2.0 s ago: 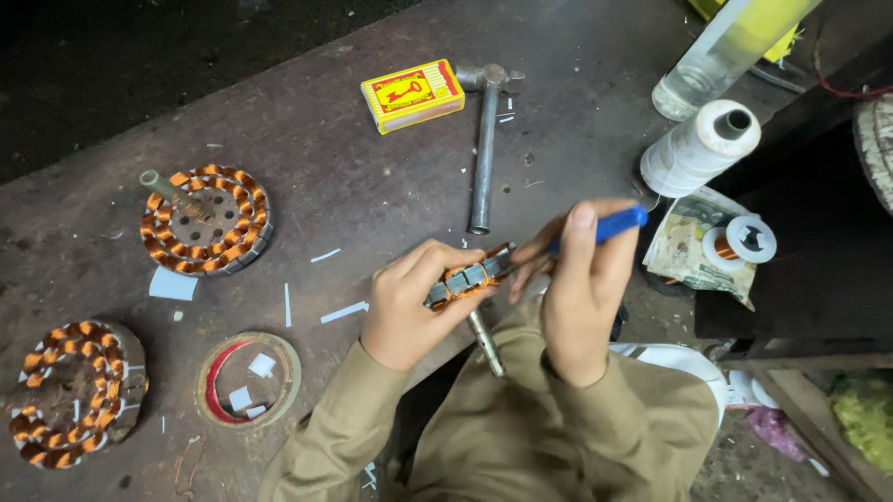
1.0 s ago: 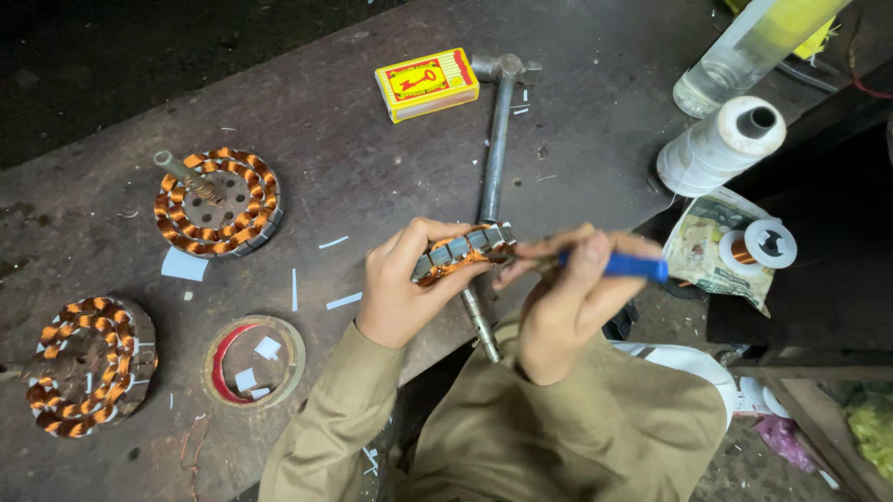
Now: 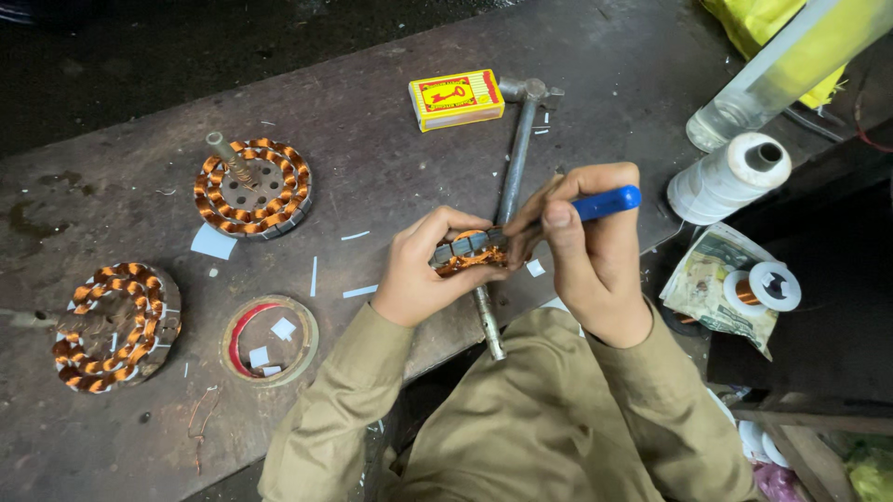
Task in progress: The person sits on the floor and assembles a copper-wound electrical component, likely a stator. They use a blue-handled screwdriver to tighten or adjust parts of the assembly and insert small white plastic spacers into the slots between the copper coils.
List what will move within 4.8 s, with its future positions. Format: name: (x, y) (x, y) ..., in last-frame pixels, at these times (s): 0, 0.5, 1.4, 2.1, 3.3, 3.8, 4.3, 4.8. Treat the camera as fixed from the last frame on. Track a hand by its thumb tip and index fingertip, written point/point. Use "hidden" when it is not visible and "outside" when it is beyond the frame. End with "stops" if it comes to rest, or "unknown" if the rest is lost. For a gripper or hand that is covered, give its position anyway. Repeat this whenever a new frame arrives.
blue-handled screwdriver: (561, 216) (553, 230) (574, 221) (528, 213) stops
small white plastic spacer: (536, 268) (536, 268) (536, 268) (535, 249) (495, 250) (493, 247) (491, 244) (480, 248)
left hand: (498, 271)/(481, 227) (499, 265)/(487, 229) (493, 255)/(480, 229) (491, 257)/(478, 228) (487, 265)/(475, 233) (482, 258)/(470, 226) (485, 263)/(470, 232) (486, 265)/(463, 233)
right hand: (559, 209)/(565, 195) (538, 233)/(550, 224) (554, 220)/(584, 200) (555, 267)/(554, 251) (528, 262)/(499, 255) (527, 267)/(493, 249) (519, 261)/(494, 252) (496, 260)/(481, 216)

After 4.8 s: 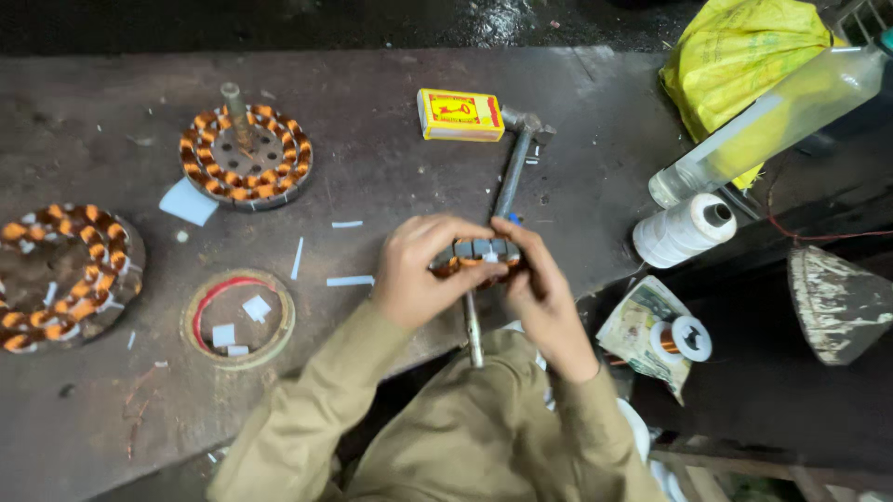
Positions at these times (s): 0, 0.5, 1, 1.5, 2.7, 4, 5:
copper-wound stator with metal shaft: (477, 255) (489, 291) (487, 295) (492, 263) (501, 249) (507, 252) (511, 263)
blue-handled screwdriver: (513, 219) (513, 219) (513, 219) (513, 219) (563, 222) (590, 226) (585, 265)
small white plastic spacer: (490, 257) (500, 296) (503, 319) hidden hidden hidden hidden
left hand: (500, 272)/(484, 237) (511, 306)/(494, 279) (519, 330)/(495, 292) (512, 284)/(487, 251) (508, 262)/(500, 224) (515, 269)/(518, 225) (528, 281)/(528, 246)
right hand: (507, 270)/(498, 226) (515, 307)/(506, 274) (506, 341)/(511, 294) (512, 294)/(532, 252) (555, 215)/(570, 218) (600, 205)/(628, 215) (620, 243)/(637, 263)

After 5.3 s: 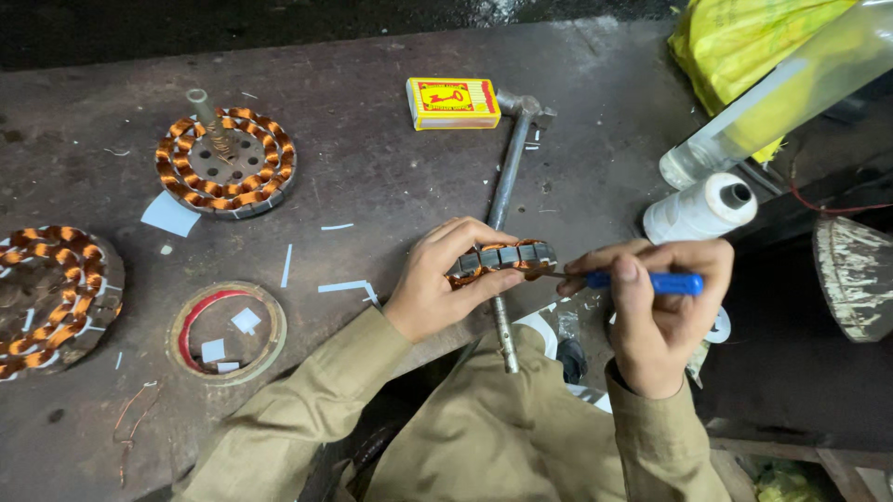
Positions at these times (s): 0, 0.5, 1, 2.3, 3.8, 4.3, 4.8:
blue-handled screwdriver: (594, 279) (645, 267) (626, 230) (615, 287) (595, 261) (604, 283) (627, 217)
right hand: (624, 261)/(653, 264) (696, 248)/(699, 248) (678, 186)/(673, 207) (642, 276)/(653, 286) (625, 234)/(626, 245) (595, 258)/(612, 259) (653, 184)/(644, 195)

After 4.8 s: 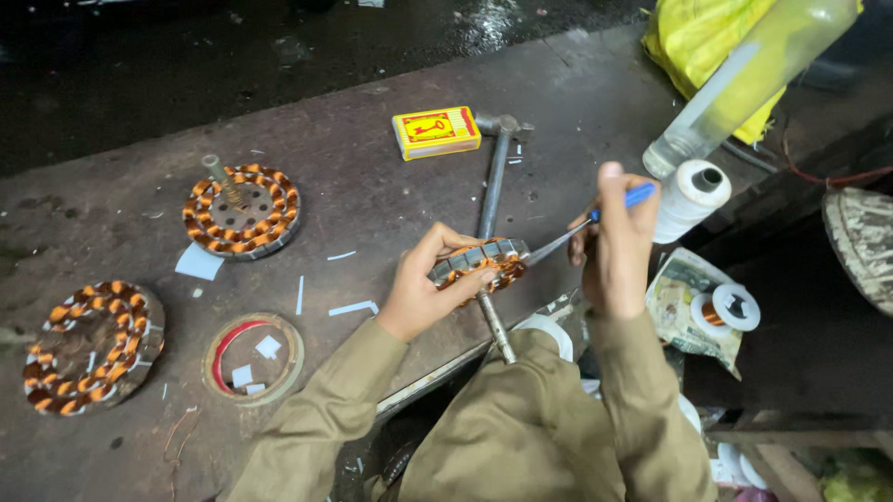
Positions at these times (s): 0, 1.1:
blue-handled screwdriver: (592, 216) (546, 228)
right hand: (608, 183)/(607, 194) (516, 310)/(515, 296)

